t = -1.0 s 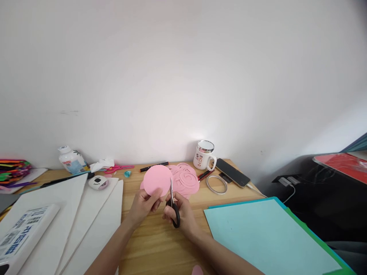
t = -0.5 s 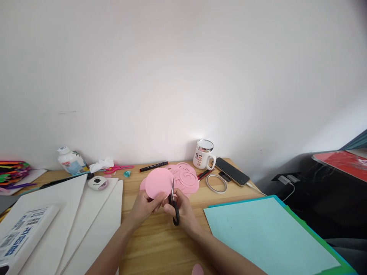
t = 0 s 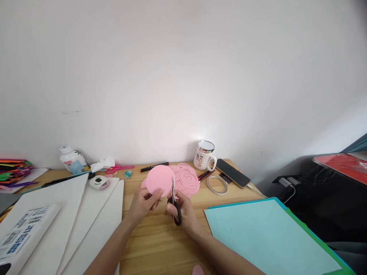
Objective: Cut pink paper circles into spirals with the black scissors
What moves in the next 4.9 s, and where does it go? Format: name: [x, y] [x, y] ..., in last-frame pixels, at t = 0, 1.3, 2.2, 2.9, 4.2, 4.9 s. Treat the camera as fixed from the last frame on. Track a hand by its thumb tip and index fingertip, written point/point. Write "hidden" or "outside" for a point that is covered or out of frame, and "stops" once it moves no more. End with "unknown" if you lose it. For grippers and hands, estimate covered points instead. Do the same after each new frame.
right hand: [164, 206]/[169, 201] [162, 210]/[168, 202] [160, 212]/[166, 203] [161, 210]/[167, 202] [162, 210]/[168, 199] [163, 206]/[168, 201]

